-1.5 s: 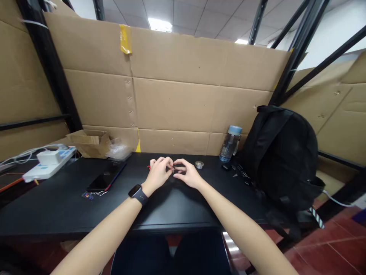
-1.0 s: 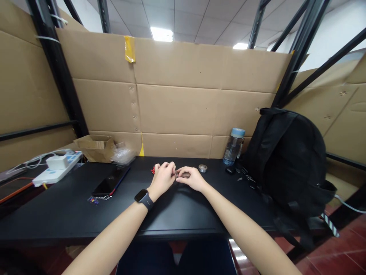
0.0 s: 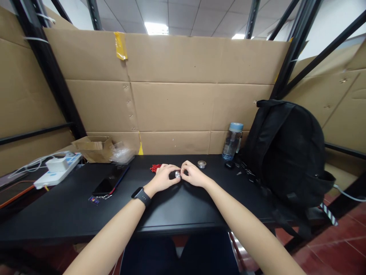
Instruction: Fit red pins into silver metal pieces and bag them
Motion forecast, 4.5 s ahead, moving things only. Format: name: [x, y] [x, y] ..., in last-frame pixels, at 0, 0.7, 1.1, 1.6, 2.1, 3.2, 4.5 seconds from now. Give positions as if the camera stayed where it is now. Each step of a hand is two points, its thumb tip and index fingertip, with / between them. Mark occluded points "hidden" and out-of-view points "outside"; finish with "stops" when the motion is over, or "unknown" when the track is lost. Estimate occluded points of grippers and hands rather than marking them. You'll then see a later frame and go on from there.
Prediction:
silver metal disc: [178, 176] [184, 183] stops
silver metal disc: hidden hidden [200, 164] [200, 164] [196, 160] [174, 166] [174, 174]
red pin: hidden hidden hidden [162, 165] [168, 168] [173, 166] [178, 173]
left hand: [180, 178]/[181, 171] [151, 173]/[153, 169] [157, 172]/[158, 172] [162, 167]/[161, 167] [167, 170]/[168, 169] [174, 167]/[173, 169] [177, 176]/[177, 176]
right hand: [181, 175]/[182, 176] [190, 168]/[191, 169] [201, 165]/[201, 161] [201, 166]/[201, 162] [196, 166]/[196, 158] [173, 175]/[175, 164] [179, 173]/[180, 174]

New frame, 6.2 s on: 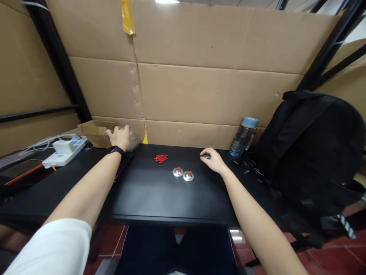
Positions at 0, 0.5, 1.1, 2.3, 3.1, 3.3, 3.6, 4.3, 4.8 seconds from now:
silver metal disc: [188, 176] [188, 176] [188, 173] [192, 155] [194, 157] [195, 156] [198, 155] [202, 160] [202, 164]
red pin: [190, 173] [190, 173] [189, 170] hidden hidden [195, 153] [198, 153] [205, 159] [204, 161]
silver metal disc: [178, 172] [178, 172] [180, 173] [189, 154] [193, 156] [194, 156] [197, 156] [201, 161] [201, 165]
small clear plastic bag: [130, 138] [190, 153] [188, 154] [188, 154] [188, 154] [188, 154] [190, 156] [190, 157] [191, 160]
left hand: [128, 133]/[131, 129] [188, 156]/[190, 152] [179, 170]/[179, 172] [188, 155]/[188, 155] [189, 159]/[188, 151] [188, 163]/[187, 153] [187, 165]/[190, 161] [192, 172]/[195, 167] [193, 175]/[198, 172]
right hand: [202, 157]/[201, 156] [197, 163]/[196, 162] [192, 173]/[188, 173] [192, 157]/[193, 158] [193, 157]/[193, 149] [194, 157]/[194, 149] [196, 157]/[196, 149] [201, 165]/[199, 157] [201, 170]/[200, 164]

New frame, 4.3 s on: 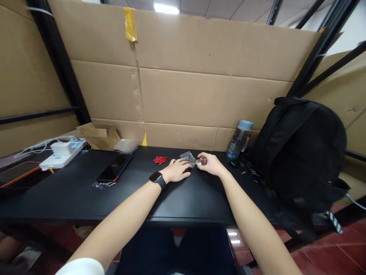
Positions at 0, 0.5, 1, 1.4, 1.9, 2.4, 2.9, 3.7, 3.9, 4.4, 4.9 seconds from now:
silver metal disc: [200, 162] [200, 166] [195, 168] [192, 166] [191, 166] [188, 163] [188, 160] [188, 164] [189, 165] [189, 163] [189, 160]
silver metal disc: [199, 163] [200, 167] [194, 168] [191, 166] [191, 166] [188, 163] [188, 160] [188, 164] [188, 165] [189, 163] [189, 160]
small clear plastic bag: [188, 159] [190, 162] [189, 162] [190, 163] [191, 166] [189, 164] [189, 160] [189, 165] [189, 165] [188, 165] [190, 160]
left hand: [190, 173]/[193, 169] [191, 176]/[196, 173] [191, 179]/[195, 175] [190, 181]/[196, 176] [181, 171]/[187, 171] [181, 164]/[182, 165] [182, 162]/[182, 163] [182, 162]/[180, 166] [183, 164]/[185, 160] [184, 169]/[187, 163] [188, 169]/[190, 153]
right hand: [199, 167]/[197, 159] [199, 172]/[198, 165] [198, 170]/[195, 164] [195, 166]/[194, 159] [192, 164]/[190, 158] [194, 164]/[193, 164] [195, 162]/[194, 162] [193, 163]/[191, 157] [195, 164]/[191, 164] [190, 165]/[189, 166] [193, 158]/[192, 161]

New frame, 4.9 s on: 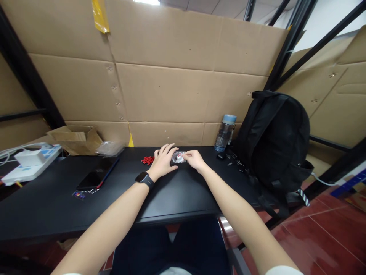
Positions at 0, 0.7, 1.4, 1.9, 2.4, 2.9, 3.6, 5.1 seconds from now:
silver metal disc: [178, 157] [178, 159] [178, 155] [178, 157] [178, 155] [181, 155] [177, 160] [142, 149]
silver metal disc: [178, 157] [178, 160] [177, 156] [178, 157] [177, 156] [181, 156] [177, 160] [141, 149]
small clear plastic bag: [178, 157] [178, 159] [178, 155] [178, 157] [178, 155] [181, 155] [177, 160] [142, 149]
left hand: [177, 166]/[179, 150] [176, 165]/[179, 150] [171, 156]/[172, 154] [175, 157]/[174, 156] [171, 154]/[170, 150] [174, 162]/[174, 146] [179, 169]/[178, 157] [122, 153]/[120, 149]
right hand: [182, 155]/[181, 158] [180, 158]/[180, 160] [181, 155]/[182, 156] [180, 156]/[183, 157] [182, 157]/[185, 150] [183, 154]/[187, 147] [181, 157]/[183, 151] [180, 162]/[179, 157]

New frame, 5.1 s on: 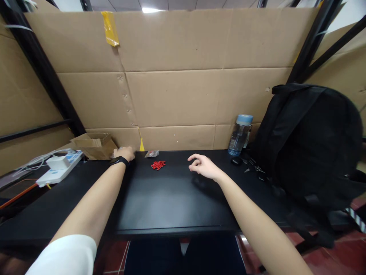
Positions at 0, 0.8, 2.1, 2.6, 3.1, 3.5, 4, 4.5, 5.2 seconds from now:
bundle of clear plastic bags: [128, 151] [149, 153] hidden [134, 159] stops
small clear plastic bag: hidden hidden [149, 143] [191, 167] stops
silver metal disc: hidden hidden hidden hidden [205, 159] [206, 161] [206, 161] [207, 161] [195, 153]
red pin: hidden hidden hidden hidden hidden hidden [164, 163] [169, 157] [176, 153]
left hand: [134, 157]/[132, 154] [155, 153]/[151, 147] [155, 144]/[159, 140] [192, 179]/[193, 177] [159, 158]/[158, 160] [160, 166]/[161, 164] [162, 164]/[162, 166] [169, 157]/[169, 157] [176, 157]/[176, 154]
right hand: [190, 168]/[188, 162] [191, 166]/[190, 162] [205, 164]/[202, 157] [205, 165]/[202, 158] [204, 163]/[203, 156] [206, 164]/[204, 158] [206, 164]/[205, 158] [208, 165]/[206, 159] [196, 160]/[195, 150]

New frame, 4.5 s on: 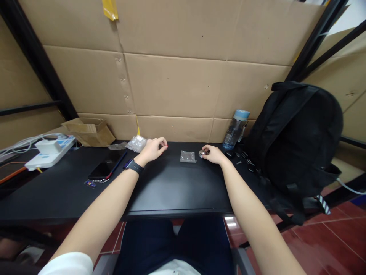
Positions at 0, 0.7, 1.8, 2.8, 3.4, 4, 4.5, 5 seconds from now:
silver metal disc: [202, 154] [192, 144] [181, 151] [184, 157] [184, 175] stops
red pin: [166, 147] [174, 143] [179, 150] [184, 159] [185, 171] stops
left hand: [167, 147]/[166, 147] [174, 147]/[174, 144] [179, 150]/[181, 153] [185, 165]/[186, 161] [161, 149]/[164, 148] [153, 156]/[153, 156] [167, 152]/[167, 151] [169, 151]/[169, 151]
right hand: [203, 156]/[202, 151] [193, 151]/[193, 141] [181, 158]/[183, 146] [184, 158]/[185, 161] [184, 170]/[186, 171] [203, 152]/[202, 149] [202, 157]/[201, 149] [204, 156]/[202, 148]

